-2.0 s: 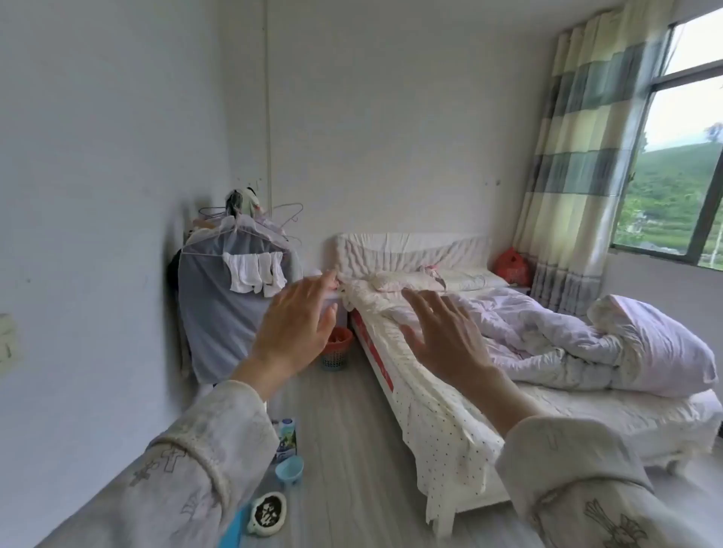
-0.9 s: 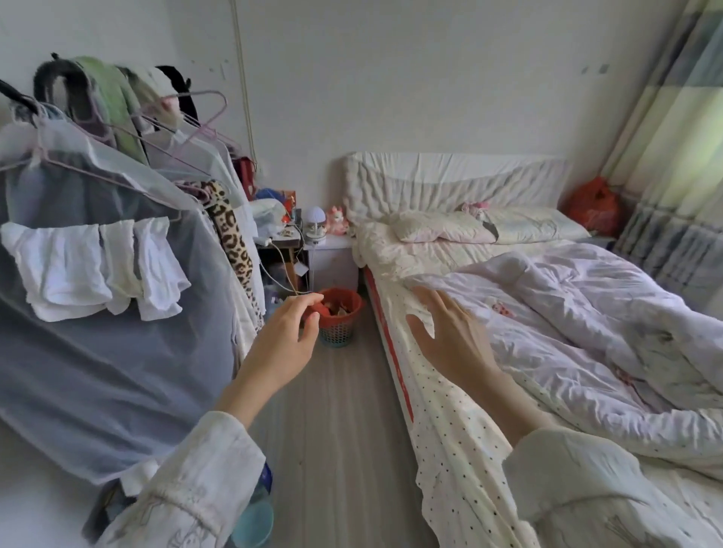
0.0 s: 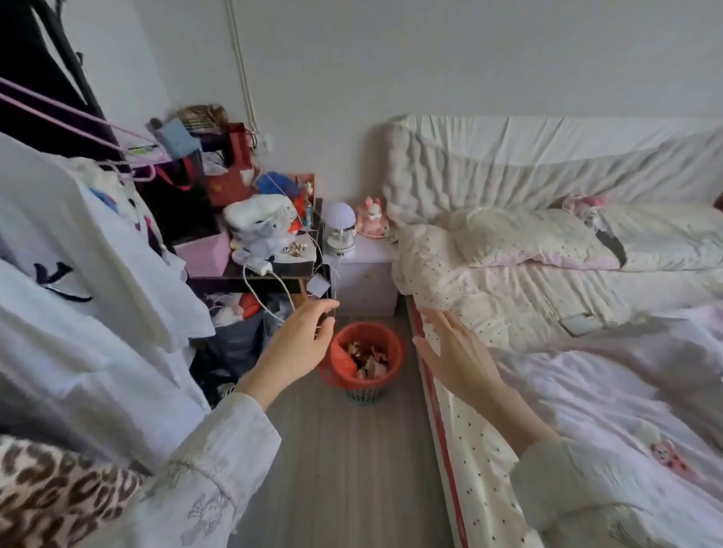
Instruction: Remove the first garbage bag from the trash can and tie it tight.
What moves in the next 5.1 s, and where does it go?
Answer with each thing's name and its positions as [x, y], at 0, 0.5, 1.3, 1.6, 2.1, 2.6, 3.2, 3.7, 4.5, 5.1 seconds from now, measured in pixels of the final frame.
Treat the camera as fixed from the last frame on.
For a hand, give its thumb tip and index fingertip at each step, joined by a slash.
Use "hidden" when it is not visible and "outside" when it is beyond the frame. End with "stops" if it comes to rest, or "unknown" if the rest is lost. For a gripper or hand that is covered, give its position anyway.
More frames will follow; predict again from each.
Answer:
left hand: [331, 318]/[338, 300] [338, 326]/[341, 318] [347, 393]/[355, 376] [350, 392]/[352, 376] [340, 395]/[340, 382] [334, 386]/[336, 386] [333, 357]/[334, 357] [329, 350]/[330, 347] [327, 345]/[328, 337] [329, 336]/[331, 341]
right hand: [416, 334]/[418, 302] [384, 321]/[384, 308] [369, 392]/[367, 376] [367, 389]/[367, 375] [364, 390]/[365, 374] [365, 396]/[363, 377] [369, 370]/[369, 369] [384, 369]/[381, 366] [395, 356]/[401, 361] [400, 353]/[397, 350]

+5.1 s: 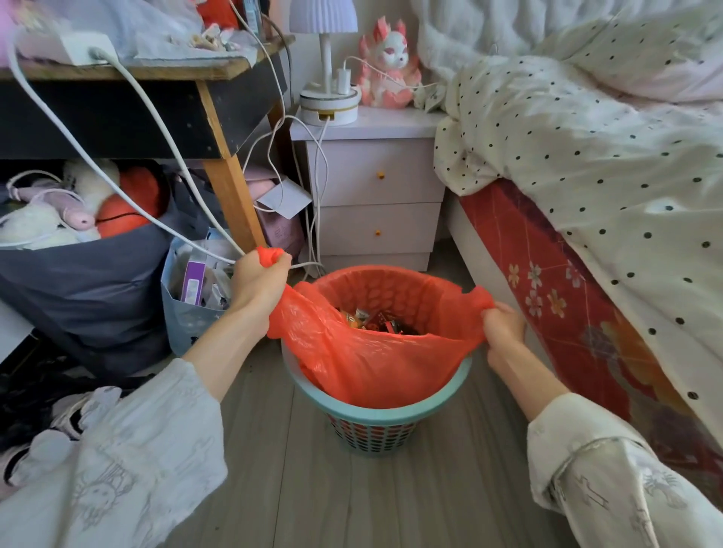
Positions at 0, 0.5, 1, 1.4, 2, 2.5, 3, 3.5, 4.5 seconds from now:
red plastic garbage bag: [378, 339] [368, 334] [359, 323] [384, 337] [396, 340] [387, 354] [385, 355] [379, 306] [119, 429]
left hand: [286, 252]/[289, 264] [299, 181]/[307, 176] [295, 174]/[296, 155] [363, 282]/[319, 228] [387, 270]/[380, 261] [341, 264]/[344, 270] [319, 250]/[333, 270] [312, 141]/[326, 173] outside
right hand: [479, 309]/[470, 304] [450, 216]/[453, 210] [423, 214]/[419, 215] [435, 281]/[450, 258] [445, 301]/[443, 311] [458, 295]/[461, 310] [449, 285]/[441, 303] [458, 191]/[447, 214] [140, 163]/[112, 202]

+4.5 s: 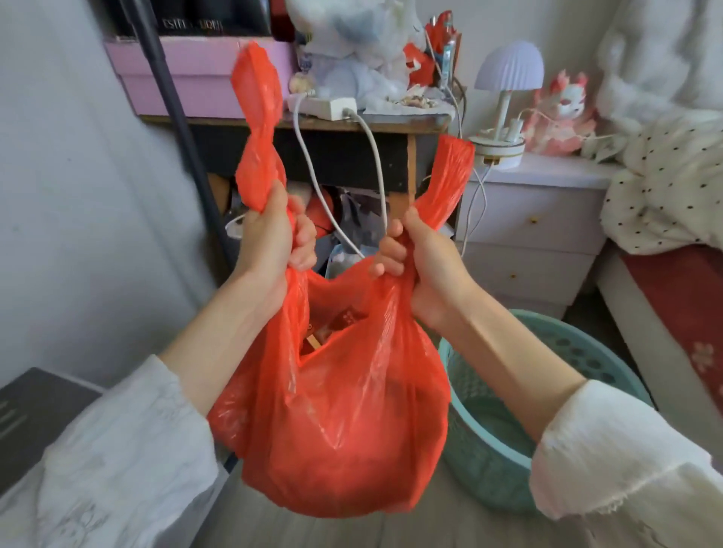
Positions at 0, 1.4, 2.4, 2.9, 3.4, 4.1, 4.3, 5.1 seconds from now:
red plastic garbage bag: [339, 395] [351, 476] [343, 479] [338, 477] [339, 496] [329, 497] [326, 493] [330, 524]
left hand: [282, 178]/[304, 210] [323, 358]/[324, 384] [334, 388]/[350, 409] [297, 367]/[323, 372] [260, 422]/[267, 424] [302, 417]/[307, 436] [275, 419]/[289, 426] [319, 398]/[327, 420]
right hand: [405, 202]/[394, 231] [370, 410]/[372, 406] [361, 383]/[347, 380] [380, 347]/[372, 391] [401, 437]/[419, 473] [360, 433]/[351, 450] [353, 421]/[351, 459] [345, 437]/[338, 461]

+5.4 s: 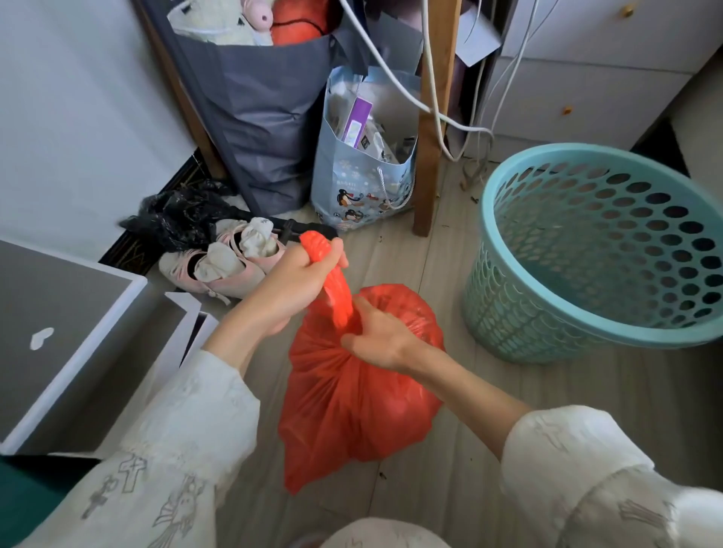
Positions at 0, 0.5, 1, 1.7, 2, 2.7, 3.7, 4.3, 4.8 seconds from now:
red plastic garbage bag: [356, 382] [365, 383] [365, 374] [375, 366] [377, 366] [385, 365] [386, 359] [389, 359] [415, 346]
left hand: [340, 237]/[346, 264] [345, 280]/[344, 290] [358, 290]/[327, 317] [379, 337]/[384, 320] [389, 332]/[389, 329] [382, 326]/[382, 323] [375, 312]/[360, 312] [350, 327]/[339, 335] [366, 337]/[364, 328]
right hand: [342, 331]/[344, 311] [349, 295]/[364, 334] [367, 294]/[362, 322] [393, 338]/[395, 334] [399, 343]/[398, 328] [388, 305]/[383, 302] [390, 302]/[395, 305] [424, 302]/[427, 303] [411, 314]/[415, 321]

